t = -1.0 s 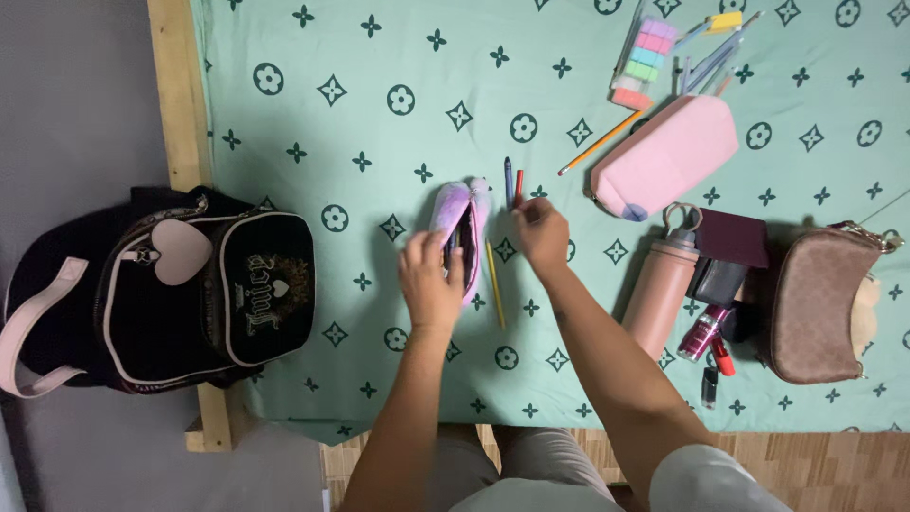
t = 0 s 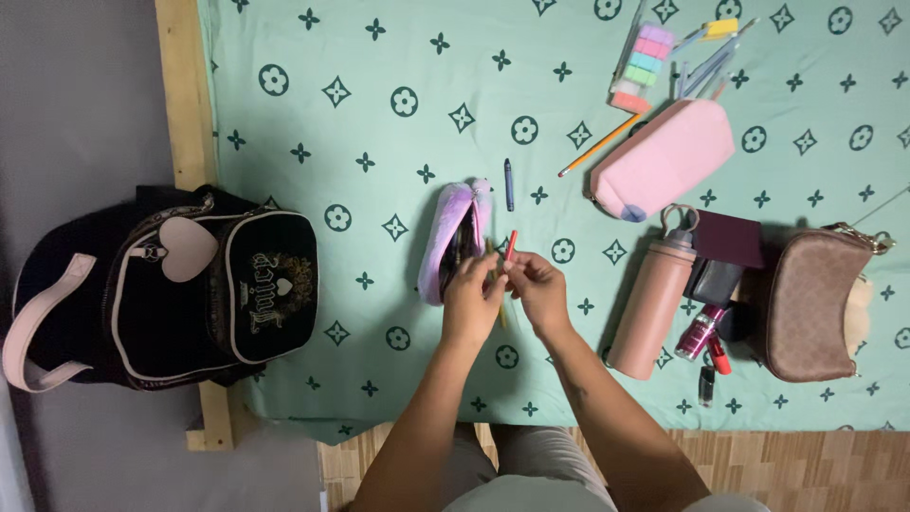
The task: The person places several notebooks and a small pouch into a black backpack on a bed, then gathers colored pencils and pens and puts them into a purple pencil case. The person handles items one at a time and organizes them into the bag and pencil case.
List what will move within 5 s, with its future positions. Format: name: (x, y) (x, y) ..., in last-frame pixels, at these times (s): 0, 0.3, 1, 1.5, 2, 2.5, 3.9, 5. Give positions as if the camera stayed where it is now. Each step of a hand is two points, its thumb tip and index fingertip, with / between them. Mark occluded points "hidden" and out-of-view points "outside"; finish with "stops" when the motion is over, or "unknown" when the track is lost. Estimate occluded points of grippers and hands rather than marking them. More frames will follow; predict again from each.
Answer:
red crayon: (510, 247) (495, 261) (465, 264) hidden hidden hidden (465, 266) hidden
blue crayon: (509, 185) (509, 185) (509, 185) (509, 185) (512, 176) (500, 232) hidden hidden
yellow colored pencil: (498, 287) (498, 287) (498, 287) (498, 287) (498, 287) (498, 287) (511, 268) (480, 224)
left hand: (504, 276)/(496, 255) (496, 284)/(489, 268) (455, 263)/(446, 254) (494, 269)/(491, 264) (497, 252)/(493, 245) (497, 253)/(488, 240) (496, 309)/(495, 296) (479, 243)/(470, 239)
right hand: (509, 266)/(506, 263) (502, 277)/(496, 276) (510, 279)/(507, 282) (516, 221)/(519, 221) (510, 204)/(517, 204) (501, 265)/(499, 265) (509, 294)/(516, 291) (508, 285)/(505, 286)

